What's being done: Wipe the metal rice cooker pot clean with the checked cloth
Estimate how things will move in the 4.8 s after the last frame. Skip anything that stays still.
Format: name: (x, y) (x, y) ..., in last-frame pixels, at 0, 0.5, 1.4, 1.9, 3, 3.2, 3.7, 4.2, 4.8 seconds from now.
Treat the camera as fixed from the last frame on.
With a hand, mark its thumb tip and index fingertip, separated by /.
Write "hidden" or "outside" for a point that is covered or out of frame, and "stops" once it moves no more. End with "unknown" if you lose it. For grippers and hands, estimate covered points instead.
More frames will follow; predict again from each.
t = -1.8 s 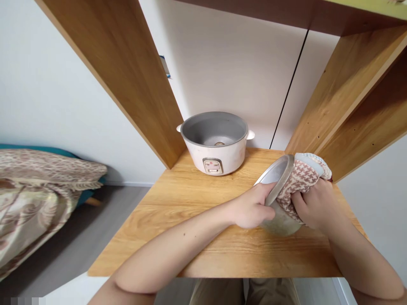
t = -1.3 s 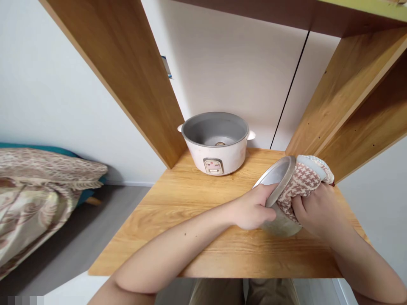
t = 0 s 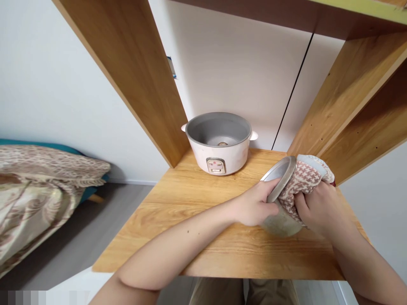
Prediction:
left hand: (274, 211)/(291, 198) (273, 214)/(284, 203) (273, 216)/(287, 204) (274, 216)/(286, 206) (274, 217)/(289, 204) (275, 217)/(289, 206) (275, 216)/(294, 205) (274, 216)/(293, 205) (276, 219)/(291, 207)
right hand: (298, 189)/(302, 203) (301, 180)/(302, 192) (299, 187)/(302, 202) (300, 193)/(303, 206) (297, 193)/(300, 205) (302, 184)/(304, 196) (300, 191)/(304, 206) (299, 193)/(302, 206) (298, 197)/(300, 209)

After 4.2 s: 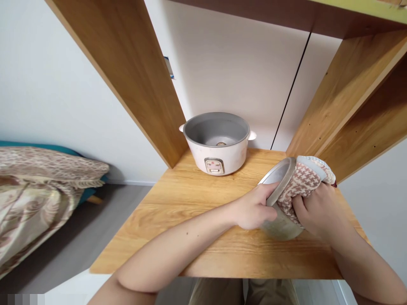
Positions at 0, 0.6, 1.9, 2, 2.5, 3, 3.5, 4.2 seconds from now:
right hand: (297, 192)/(300, 206) (296, 197)/(298, 209) (302, 185)/(304, 198) (301, 191)/(304, 206) (300, 183)/(302, 194) (299, 188)/(301, 201) (296, 197)/(298, 210) (296, 201)/(298, 213)

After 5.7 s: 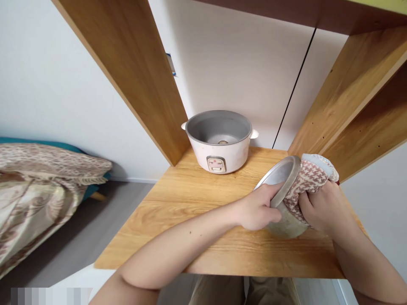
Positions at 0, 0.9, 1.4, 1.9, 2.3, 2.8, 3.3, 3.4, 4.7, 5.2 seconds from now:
metal inner pot: (283, 197) (282, 196) (283, 197) (281, 196) (282, 195) (283, 197) (279, 196) (278, 197) (278, 195) (274, 192)
brown and white checked cloth: (309, 181) (307, 187) (309, 179) (306, 189) (307, 189) (310, 183) (304, 192) (304, 194) (302, 183) (301, 181)
left hand: (278, 218)/(290, 208) (279, 218)/(296, 204) (277, 217)/(291, 206) (279, 220)/(297, 205) (280, 219)/(297, 205) (275, 219)/(288, 208) (277, 228)/(293, 210) (278, 229)/(294, 211) (278, 218)/(295, 201) (276, 210)/(294, 189)
right hand: (303, 188)/(307, 204) (297, 198)/(300, 211) (303, 183)/(305, 197) (295, 199)/(298, 209) (295, 201)/(298, 210) (302, 190)/(306, 205) (294, 204)/(295, 211) (292, 204)/(294, 212) (300, 180)/(302, 189) (296, 181)/(303, 192)

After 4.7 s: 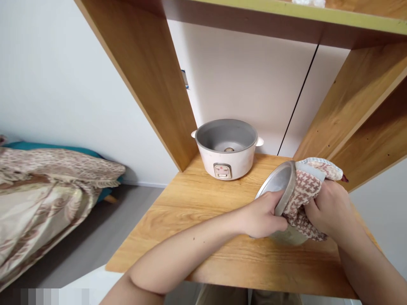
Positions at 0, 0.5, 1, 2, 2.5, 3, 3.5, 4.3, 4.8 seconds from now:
left hand: (284, 227)/(300, 209) (282, 218)/(299, 197) (283, 219)/(301, 195) (284, 224)/(304, 207) (281, 220)/(303, 199) (281, 224)/(301, 207) (282, 226)/(298, 213) (282, 223)/(304, 203) (281, 224)/(302, 207)
right hand: (305, 188)/(308, 197) (302, 189)/(308, 200) (300, 196)/(306, 207) (310, 184)/(315, 190) (307, 191)/(318, 204) (310, 185)/(317, 194) (313, 179)/(317, 188) (304, 194)/(312, 205) (311, 180)/(313, 187)

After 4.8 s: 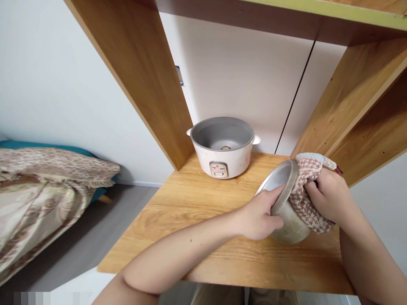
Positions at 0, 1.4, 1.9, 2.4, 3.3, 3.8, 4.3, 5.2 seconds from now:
metal inner pot: (284, 202) (282, 197) (277, 197) stops
left hand: (277, 222)/(298, 205) (279, 224)/(297, 207) (283, 220)/(294, 201) (280, 224)/(289, 208) (280, 225)/(290, 208) (280, 224)/(290, 207) (280, 221)/(292, 205) (280, 219)/(291, 203)
right hand: (308, 178)/(309, 185) (309, 179)/(301, 176) (299, 186)/(294, 183) (298, 186)/(291, 181) (297, 187)/(290, 182) (298, 185)/(292, 181) (299, 189)/(294, 182) (300, 187)/(303, 193)

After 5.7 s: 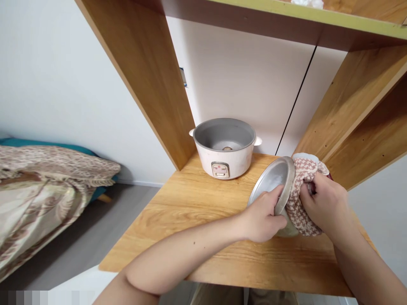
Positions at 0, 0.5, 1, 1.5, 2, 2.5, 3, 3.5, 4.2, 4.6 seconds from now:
left hand: (280, 220)/(289, 208) (280, 222)/(291, 207) (281, 220)/(293, 203) (283, 227)/(291, 211) (282, 221)/(293, 203) (284, 232)/(292, 213) (281, 221)/(291, 204) (280, 222)/(292, 203) (285, 237)/(297, 213) (279, 219)/(292, 199)
right hand: (305, 183)/(314, 194) (303, 181)/(310, 190) (300, 186)/(304, 191) (306, 177)/(313, 184) (298, 188)/(302, 193) (307, 175)/(310, 182) (299, 186)/(303, 191) (300, 186)/(306, 191) (307, 172)/(308, 179) (297, 186)/(303, 191)

